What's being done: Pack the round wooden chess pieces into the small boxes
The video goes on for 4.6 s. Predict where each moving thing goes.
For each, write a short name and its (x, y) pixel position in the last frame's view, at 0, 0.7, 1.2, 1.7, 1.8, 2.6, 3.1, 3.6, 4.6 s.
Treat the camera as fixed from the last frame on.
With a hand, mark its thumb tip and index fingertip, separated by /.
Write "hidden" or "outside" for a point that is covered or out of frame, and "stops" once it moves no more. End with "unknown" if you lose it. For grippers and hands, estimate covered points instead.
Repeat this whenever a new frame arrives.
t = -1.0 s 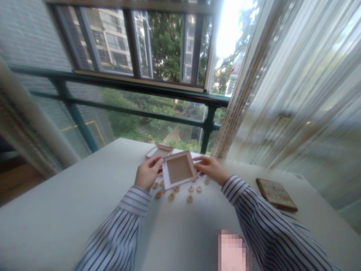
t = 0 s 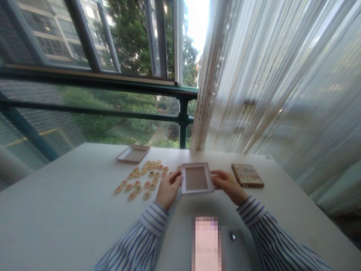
white square box tray with brown bottom: (196, 178) (206, 189) (205, 191) (206, 193) (207, 192) (207, 192) stops
left hand: (183, 177)/(182, 171) (193, 192)/(194, 183) (193, 194)/(196, 185) (194, 197)/(196, 188) (194, 197)/(197, 188) (194, 196)/(196, 188) (192, 195)/(194, 187) (175, 196)/(174, 188) (168, 196)/(168, 190)
right hand: (212, 178)/(210, 173) (220, 191)/(217, 186) (221, 193)/(217, 187) (223, 195)/(219, 189) (223, 195)/(219, 190) (224, 195)/(219, 190) (225, 193)/(222, 188) (216, 189)/(213, 186) (173, 194)/(173, 195)

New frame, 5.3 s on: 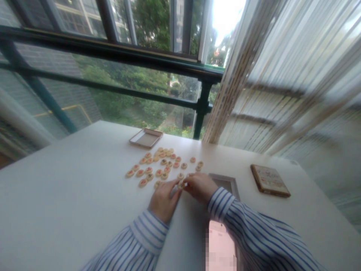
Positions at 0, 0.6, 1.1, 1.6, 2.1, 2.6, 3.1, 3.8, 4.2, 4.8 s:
round wooden chess piece: (182, 184) (192, 187) (210, 189) (232, 189) (232, 191) (232, 192) stops
left hand: (181, 189)/(180, 181) (189, 193)/(188, 183) (207, 195)/(207, 185) (228, 194)/(229, 185) (228, 197)/(232, 189) (225, 195)/(227, 188) (225, 198)/(227, 195) (226, 198)/(229, 194) (227, 198)/(228, 194) (228, 195)/(225, 189)
right hand: (185, 188)/(184, 186) (195, 190)/(193, 189) (214, 194)/(210, 190) (234, 196)/(229, 188) (236, 197)/(230, 188) (237, 198)/(231, 190) (237, 202)/(231, 194) stops

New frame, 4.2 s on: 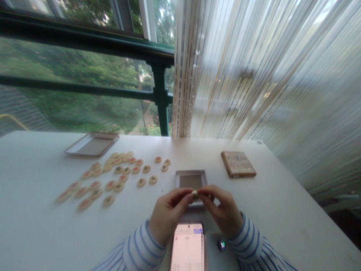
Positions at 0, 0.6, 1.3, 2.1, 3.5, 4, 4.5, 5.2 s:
round wooden chess piece: (195, 194) (194, 193) (195, 194) (195, 194) (198, 195) (200, 195) (209, 191) (205, 194)
left hand: (192, 199)/(194, 193) (191, 196)/(191, 188) (192, 197)/(193, 190) (192, 196)/(194, 191) (193, 198)/(195, 193) (192, 196)/(194, 192) (175, 187)/(175, 181) (177, 188)/(178, 182)
right hand: (202, 198)/(197, 195) (203, 197)/(197, 193) (202, 198)/(196, 191) (200, 203)/(197, 192) (200, 206)/(197, 191) (203, 204)/(199, 193) (211, 198)/(208, 191) (209, 199)/(207, 195)

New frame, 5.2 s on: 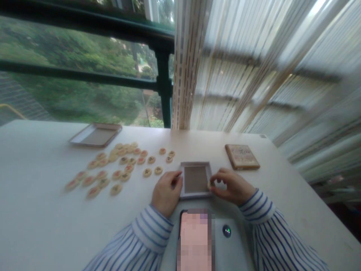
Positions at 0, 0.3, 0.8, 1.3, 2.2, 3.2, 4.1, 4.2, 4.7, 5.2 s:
left hand: (182, 179)/(182, 173) (182, 179)/(183, 174) (182, 179)/(183, 174) (182, 179)/(183, 174) (182, 179)/(183, 175) (182, 180)/(183, 175) (183, 180)/(183, 175) (183, 180)/(183, 175) (182, 180)/(183, 175) (195, 183)/(197, 179)
right hand: (214, 189)/(211, 185) (211, 189)/(210, 186) (209, 192)/(207, 187) (211, 187)/(207, 185) (211, 189)/(207, 189) (212, 188)/(208, 188) (207, 191)/(207, 190) (207, 192)/(207, 191) (214, 182)/(212, 179) (216, 183)/(212, 177)

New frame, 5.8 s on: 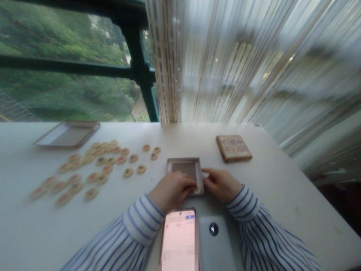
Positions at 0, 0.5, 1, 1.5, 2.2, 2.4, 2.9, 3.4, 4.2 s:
left hand: (195, 188)/(200, 190) (196, 188)/(202, 191) (196, 189)/(200, 193) (166, 180)/(167, 171) (157, 184)/(159, 175) (142, 186)/(144, 176) (127, 176)/(131, 164) (136, 175)/(140, 162) (139, 173)/(141, 159)
right hand: (204, 180)/(200, 171) (205, 179)/(200, 171) (204, 180)/(199, 171) (204, 180)/(199, 172) (207, 176)/(204, 169) (208, 172)/(206, 169) (187, 171)/(185, 170) (155, 172)/(155, 167) (156, 170)/(156, 166)

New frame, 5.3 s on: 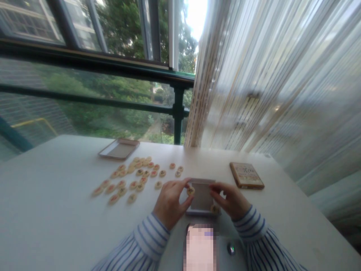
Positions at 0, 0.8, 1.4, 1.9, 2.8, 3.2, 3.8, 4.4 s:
round wooden chess piece: (191, 191) (200, 194) (204, 197) (205, 198) (206, 200) (206, 199) (208, 200) (208, 197)
left hand: (190, 196)/(191, 180) (200, 200)/(201, 185) (202, 205)/(204, 191) (202, 204)/(204, 193) (205, 201)/(205, 198) (202, 199)/(202, 196) (202, 199)/(203, 197) (189, 189)/(187, 187)
right hand: (213, 194)/(209, 188) (213, 199)/(209, 195) (210, 202)/(205, 197) (212, 200)/(207, 196) (212, 201)/(208, 197) (209, 207)/(206, 194) (209, 207)/(206, 194) (212, 205)/(208, 195)

